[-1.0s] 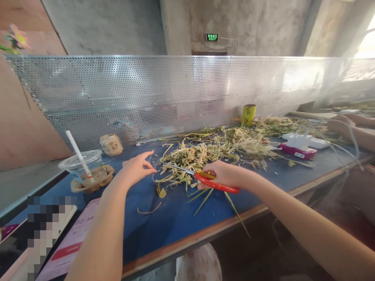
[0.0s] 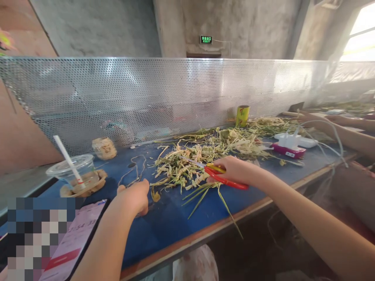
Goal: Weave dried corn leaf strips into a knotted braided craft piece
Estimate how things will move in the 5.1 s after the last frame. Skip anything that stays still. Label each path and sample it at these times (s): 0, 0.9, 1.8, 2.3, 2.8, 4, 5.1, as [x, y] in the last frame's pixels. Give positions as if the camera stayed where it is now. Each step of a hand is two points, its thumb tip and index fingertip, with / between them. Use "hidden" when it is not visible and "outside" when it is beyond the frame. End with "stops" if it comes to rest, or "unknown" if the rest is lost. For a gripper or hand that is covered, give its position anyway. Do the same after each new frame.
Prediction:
red and yellow handled scissors: [219, 174] [231, 160] stops
bunch of long corn leaf strips: [209, 187] [210, 185] [198, 150] [177, 158] [177, 166] [178, 165] [164, 151]
right hand: [207, 181]/[217, 178] [226, 185]/[217, 182] [208, 158]/[206, 159] [192, 168]/[193, 170] [177, 162]/[174, 161] [190, 160]/[186, 161] [184, 157]/[194, 152]

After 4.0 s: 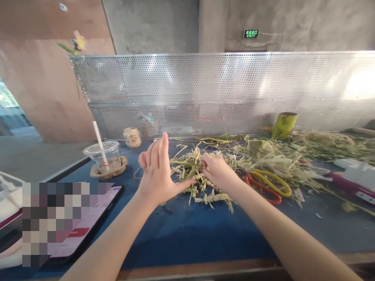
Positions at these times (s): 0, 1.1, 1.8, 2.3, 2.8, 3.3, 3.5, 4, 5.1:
bunch of long corn leaf strips: [192, 170] [179, 154] [189, 166] [193, 168] [196, 163] [199, 165] [198, 165] [203, 164] [193, 169]
left hand: [192, 178]/[170, 135] [186, 163]/[182, 174] [198, 177]/[188, 186] [201, 179]/[193, 189] unknown
right hand: [206, 168]/[202, 168] [200, 165]/[212, 162] [198, 167]/[215, 170] [200, 170]/[195, 168] [206, 155]/[225, 155] [206, 154]/[223, 160] [206, 155]/[223, 160] [211, 151]/[228, 154] [196, 162]/[212, 162]

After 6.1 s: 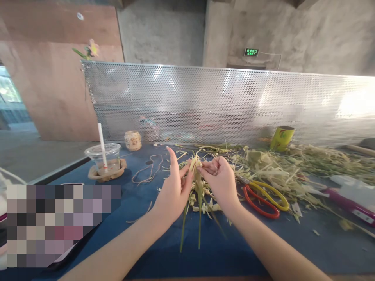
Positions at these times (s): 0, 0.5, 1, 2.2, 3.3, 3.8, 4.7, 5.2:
bunch of long corn leaf strips: [195, 176] [199, 174] [207, 171] [197, 176] [204, 177] [203, 175] [204, 183] [201, 182]
left hand: [190, 176]/[168, 148] [195, 172]/[170, 145] [205, 163]/[183, 138] [192, 168]/[166, 150] [197, 170]/[175, 148] [191, 164]/[163, 147] [202, 175]/[181, 151] [201, 174]/[183, 153]
right hand: [199, 167]/[214, 169] [203, 164]/[220, 167] [212, 159]/[228, 161] [197, 169]/[212, 172] [202, 167]/[219, 168] [204, 168]/[220, 168] [201, 170]/[218, 169] [199, 170]/[216, 169]

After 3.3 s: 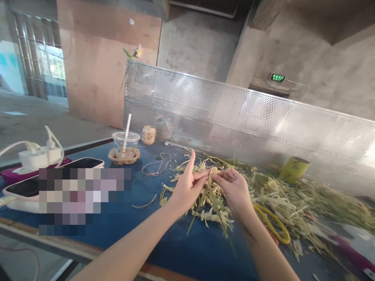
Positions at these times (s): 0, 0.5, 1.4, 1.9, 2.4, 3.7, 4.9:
left hand: [207, 175]/[190, 151] [204, 168]/[181, 147] [211, 181]/[195, 155] [211, 180]/[196, 157] [207, 175]/[189, 157] [211, 178]/[197, 158] [205, 171]/[189, 152]
right hand: [212, 174]/[227, 179] [215, 175]/[229, 180] [211, 176]/[227, 180] [210, 176]/[225, 179] [207, 178]/[223, 183] [215, 173]/[227, 185] [212, 175]/[229, 188]

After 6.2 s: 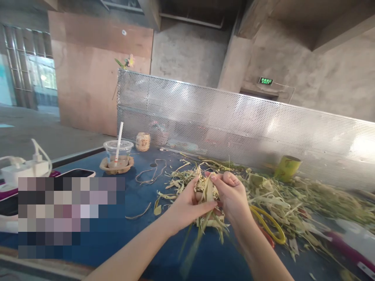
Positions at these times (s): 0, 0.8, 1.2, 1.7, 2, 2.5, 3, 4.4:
bunch of long corn leaf strips: [208, 194] [216, 185] [221, 181] [222, 176] [220, 173] [203, 180] [195, 183] [196, 183]
left hand: [217, 198]/[201, 174] [210, 196]/[198, 172] [206, 191]/[197, 170] [199, 184]/[193, 160] [186, 180]/[204, 165] [179, 184]/[192, 165] [185, 186]/[194, 166] [195, 192]/[184, 154]
right hand: [212, 175]/[230, 188] [228, 168]/[234, 175] [242, 164]/[245, 165] [243, 165]/[247, 165] [235, 167]/[241, 171] [244, 169]/[244, 177] [200, 185]/[196, 176] [205, 183]/[197, 182]

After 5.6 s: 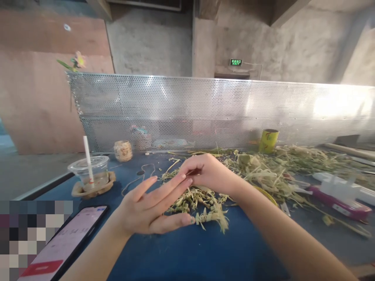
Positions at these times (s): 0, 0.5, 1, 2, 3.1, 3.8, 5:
bunch of long corn leaf strips: [191, 175] [191, 195] [181, 190] [185, 190] [182, 193] [182, 191] [180, 194]
left hand: [178, 213]/[200, 215] [174, 202]/[190, 183] [174, 188]/[177, 171] [180, 190]/[168, 160] [180, 184]/[163, 160] [178, 188]/[160, 156] [180, 185]/[164, 161]
right hand: [185, 180]/[177, 185] [183, 202]/[173, 158] [180, 196]/[176, 153] [185, 195]/[176, 169] [187, 200]/[179, 204] [186, 192]/[186, 196] [187, 200]/[179, 198]

